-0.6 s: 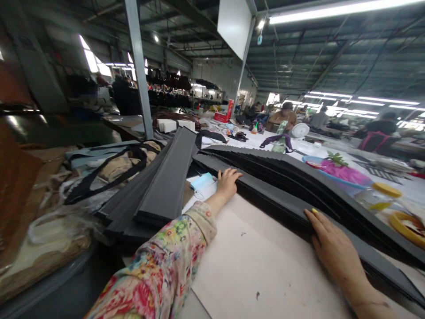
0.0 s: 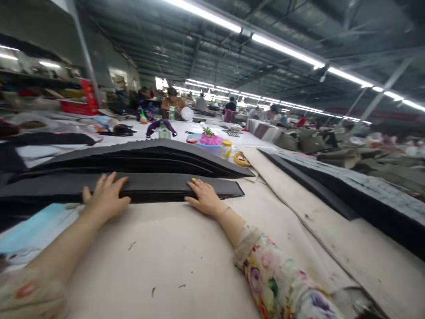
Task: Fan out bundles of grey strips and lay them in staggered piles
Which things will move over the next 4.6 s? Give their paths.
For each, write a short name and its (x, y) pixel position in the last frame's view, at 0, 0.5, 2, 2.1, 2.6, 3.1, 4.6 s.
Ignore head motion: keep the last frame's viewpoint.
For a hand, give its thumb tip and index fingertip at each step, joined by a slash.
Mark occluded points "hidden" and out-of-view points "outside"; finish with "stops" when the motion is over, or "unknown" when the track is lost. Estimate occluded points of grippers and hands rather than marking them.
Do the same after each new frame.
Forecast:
bundle of long grey strips with folded ends: (136, 187) (146, 187) stops
left hand: (132, 191)/(134, 177) (196, 221)/(201, 218) (247, 199)/(244, 201) (246, 199)/(244, 200) (246, 205)/(247, 206) (247, 204)/(247, 203) (265, 210)/(261, 216)
right hand: (187, 200)/(187, 184) (249, 169)/(235, 168) (261, 192)/(246, 186) (260, 192)/(246, 185) (256, 199)/(243, 192) (261, 192)/(250, 186) outside/(380, 311)

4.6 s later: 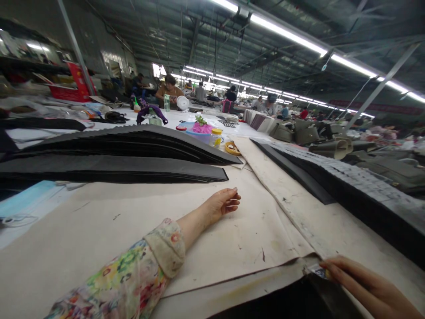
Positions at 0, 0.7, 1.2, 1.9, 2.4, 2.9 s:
left hand: (238, 189)/(236, 195) (227, 180)/(225, 183) (223, 181)/(224, 181) (226, 182)/(225, 183) (218, 176)/(224, 178) (217, 175)/(224, 180)
right hand: (328, 277)/(323, 269) (227, 176)/(224, 178) (225, 177)/(223, 181) (243, 169)/(239, 170) (229, 173)/(225, 184) (223, 179)/(224, 185)

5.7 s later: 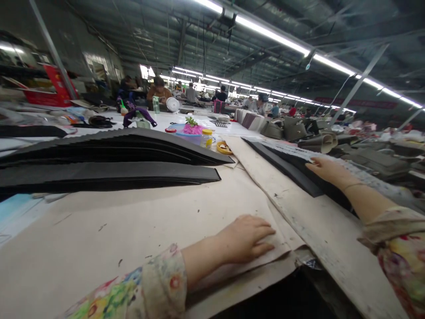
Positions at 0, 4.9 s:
left hand: (275, 254)/(279, 238) (175, 301)/(175, 255)

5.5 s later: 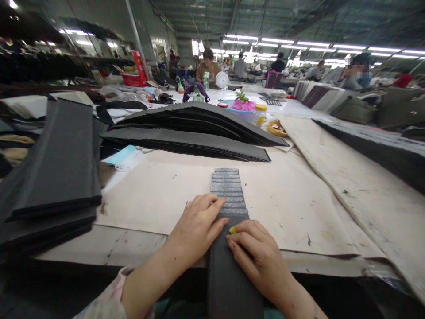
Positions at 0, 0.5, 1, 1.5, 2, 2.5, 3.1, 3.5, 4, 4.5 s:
left hand: (223, 219)/(226, 202) (221, 215)/(223, 213) (242, 207)/(246, 208) (238, 215)/(246, 212) (243, 223)/(247, 222) (233, 223)/(239, 219) (229, 225)/(227, 223) (215, 228)/(220, 219) (208, 206)/(214, 201) (220, 201)/(221, 206)
right hand: (233, 244)/(228, 246) (233, 246)/(225, 245) (233, 246)/(225, 244) (235, 249)/(223, 236) (236, 250)/(226, 238) (234, 245)/(226, 242) (235, 226)/(229, 216) (230, 234)/(227, 217) stops

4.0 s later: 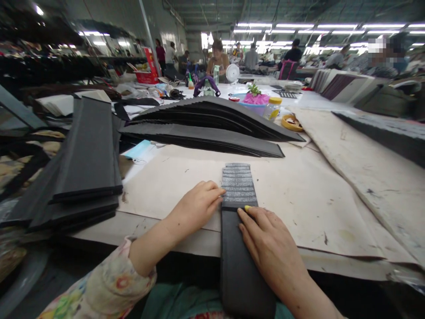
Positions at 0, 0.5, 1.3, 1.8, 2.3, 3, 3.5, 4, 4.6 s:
left hand: (221, 198)/(227, 194) (233, 194)/(234, 199) (248, 205)/(255, 207) (241, 209)/(246, 206) (233, 211)/(235, 205) (218, 210)/(226, 206) (226, 193)/(221, 195) (244, 192)/(248, 186) (246, 200)/(252, 201)
right hand: (243, 226)/(238, 211) (244, 227)/(239, 211) (247, 228)/(239, 218) (249, 224)/(242, 224) (240, 213)/(237, 201) (238, 217)/(235, 206) (239, 217)/(235, 206) (242, 216)/(237, 207) (245, 217)/(239, 209)

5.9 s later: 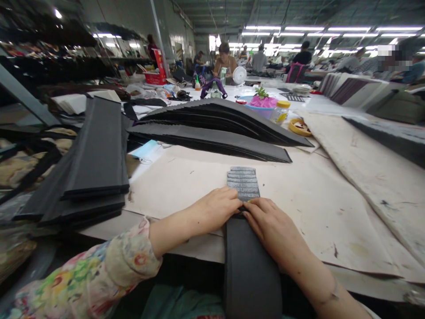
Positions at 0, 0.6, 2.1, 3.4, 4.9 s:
left hand: (240, 211)/(237, 212) (221, 202)/(227, 201) (247, 198)/(255, 198) (234, 205)/(237, 198) (224, 206)/(231, 203)
right hand: (246, 214)/(242, 210) (241, 219)/(240, 208) (245, 217)/(243, 210) (244, 204)/(241, 195) (248, 206)/(247, 206)

